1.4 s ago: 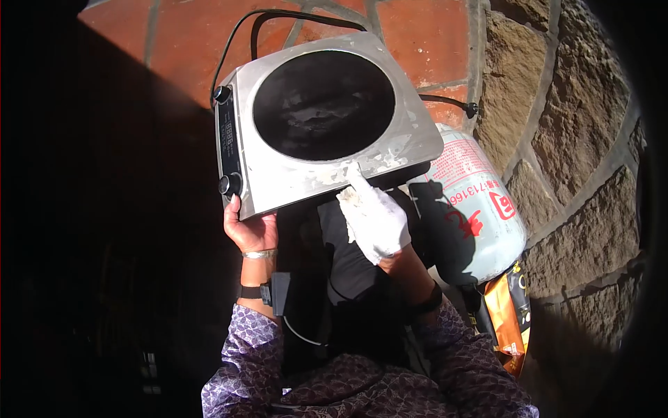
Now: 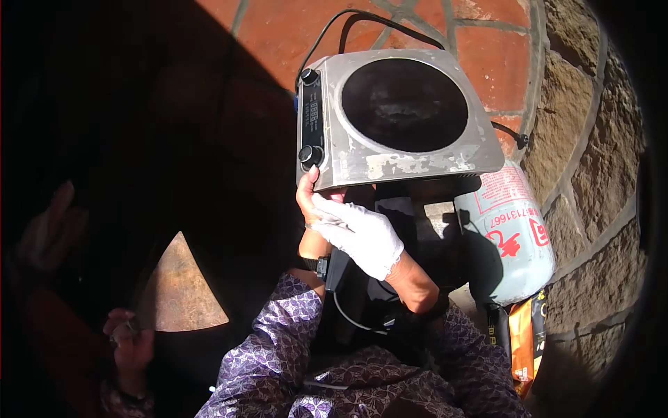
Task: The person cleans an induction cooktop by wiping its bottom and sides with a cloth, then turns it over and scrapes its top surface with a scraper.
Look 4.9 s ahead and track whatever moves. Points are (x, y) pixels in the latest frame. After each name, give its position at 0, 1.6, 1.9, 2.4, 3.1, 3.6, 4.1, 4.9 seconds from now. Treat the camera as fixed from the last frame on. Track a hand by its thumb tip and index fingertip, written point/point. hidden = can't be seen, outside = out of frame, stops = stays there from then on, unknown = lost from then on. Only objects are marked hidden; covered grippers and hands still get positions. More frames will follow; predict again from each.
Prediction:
rusty metal scraper: (183, 293) (496, 181) (407, 199) (379, 178) (377, 174) (369, 174) (375, 180) (360, 175)
left hand: (312, 166)/(322, 156) (312, 191)/(321, 185) (312, 163)/(318, 151) stops
right hand: (327, 230)/(324, 201) (469, 207)/(477, 200) (454, 222)/(442, 189) (451, 194)/(437, 176) (442, 181)/(427, 165) (437, 181)/(423, 167) (439, 183)/(423, 168) (437, 182)/(402, 156)

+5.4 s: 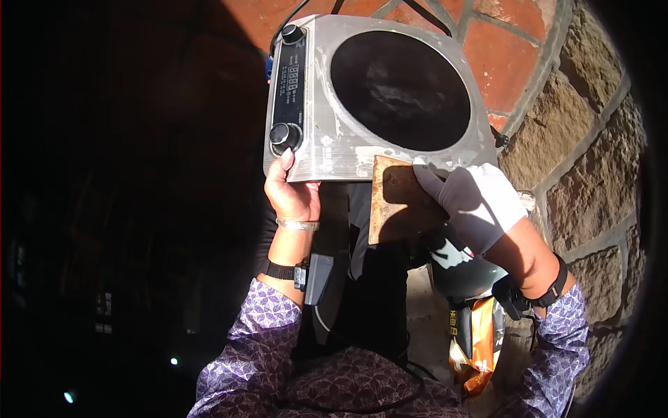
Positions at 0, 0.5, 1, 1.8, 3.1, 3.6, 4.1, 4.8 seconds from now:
rusty metal scraper: (403, 201) (407, 190) (397, 188) (412, 191) (398, 195) (392, 184) (416, 191) (417, 201)
right hand: (446, 194)/(425, 163) (455, 183)/(433, 158) (445, 189)/(426, 159) (450, 218)/(438, 156) (426, 229)/(417, 154) (422, 216)/(408, 149) (439, 227)/(434, 162) (450, 233)/(441, 171)

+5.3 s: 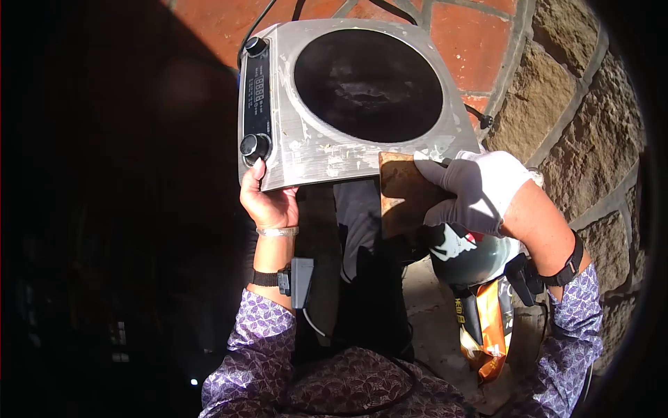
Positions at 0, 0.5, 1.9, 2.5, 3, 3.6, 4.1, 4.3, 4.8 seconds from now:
rusty metal scraper: (411, 193) (409, 198) (424, 185) (415, 197) (430, 199) (430, 200) (383, 204) (397, 196) (367, 206)
right hand: (439, 212)/(427, 159) (447, 186)/(448, 166) (440, 178)/(440, 158) (444, 191)/(446, 175) (459, 199)/(452, 178) (464, 198)/(458, 182) (423, 195)/(416, 177) (432, 197)/(424, 184) (410, 199)/(397, 178)

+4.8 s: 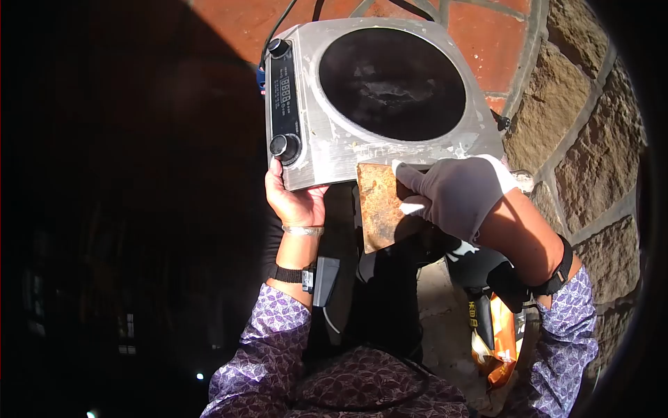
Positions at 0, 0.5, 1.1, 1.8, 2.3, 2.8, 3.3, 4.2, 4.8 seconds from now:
silver induction cooktop: (377, 100) (376, 101) (370, 102) (367, 96) (364, 96) (362, 94) (361, 94) (359, 92) (354, 94)
rusty metal scraper: (388, 205) (386, 196) (368, 187) (348, 173) (357, 168) (369, 163) (349, 163) (350, 148) (362, 169)
right hand: (430, 198)/(418, 177) (430, 197)/(422, 174) (406, 180)/(413, 180) (396, 165)/(414, 158) (374, 166)/(388, 143) (374, 157)/(396, 142) (361, 154)/(372, 128) (369, 144)/(378, 123) (407, 181)/(374, 131)

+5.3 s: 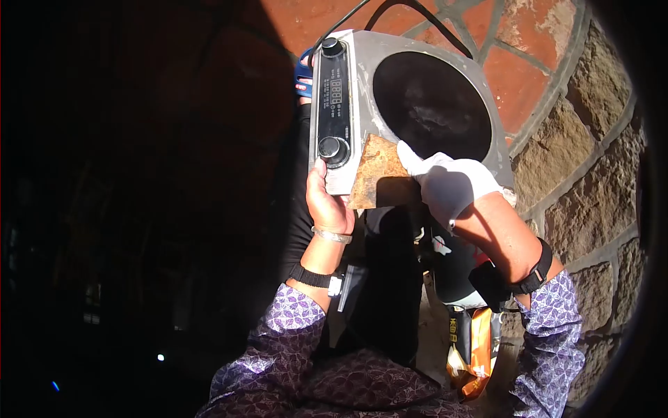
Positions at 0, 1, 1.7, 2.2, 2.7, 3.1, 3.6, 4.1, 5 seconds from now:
rusty metal scraper: (384, 177) (392, 179) (398, 176) (381, 140) (396, 150) (384, 115) (374, 114) (391, 113) (392, 100)
right hand: (437, 194)/(420, 161) (439, 176)/(427, 151) (443, 176)/(424, 141) (423, 144)/(409, 119) (436, 154)/(422, 125) (422, 114)/(407, 96) (411, 105)/(398, 96) (431, 103)/(400, 82) (426, 92)/(419, 86)

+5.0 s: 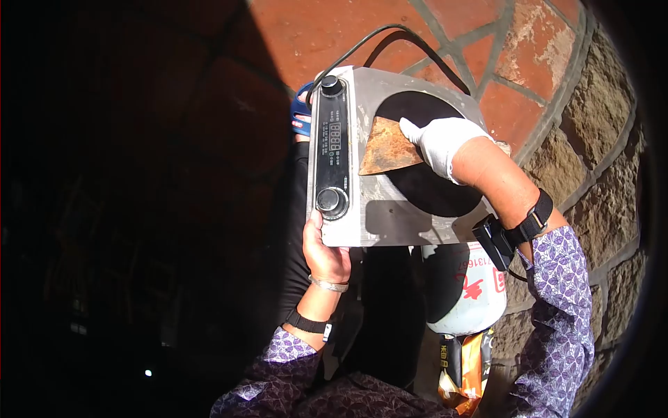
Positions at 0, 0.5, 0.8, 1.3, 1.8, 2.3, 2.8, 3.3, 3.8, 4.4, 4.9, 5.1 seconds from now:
rusty metal scraper: (390, 147) (391, 132) (392, 144) (383, 133) (388, 128) (384, 119) (403, 106) (390, 96) (427, 93) (452, 95) (445, 102) (430, 93)
right hand: (426, 142)/(418, 132) (430, 129)/(414, 112) (437, 144)/(411, 115) (425, 130)/(407, 109) (423, 125)/(419, 121) (420, 116)/(413, 106) (437, 107)/(431, 98) (423, 101)/(421, 97) (457, 105)/(454, 107) (467, 113)/(471, 94) (456, 113)/(463, 116) (439, 104)/(449, 105)

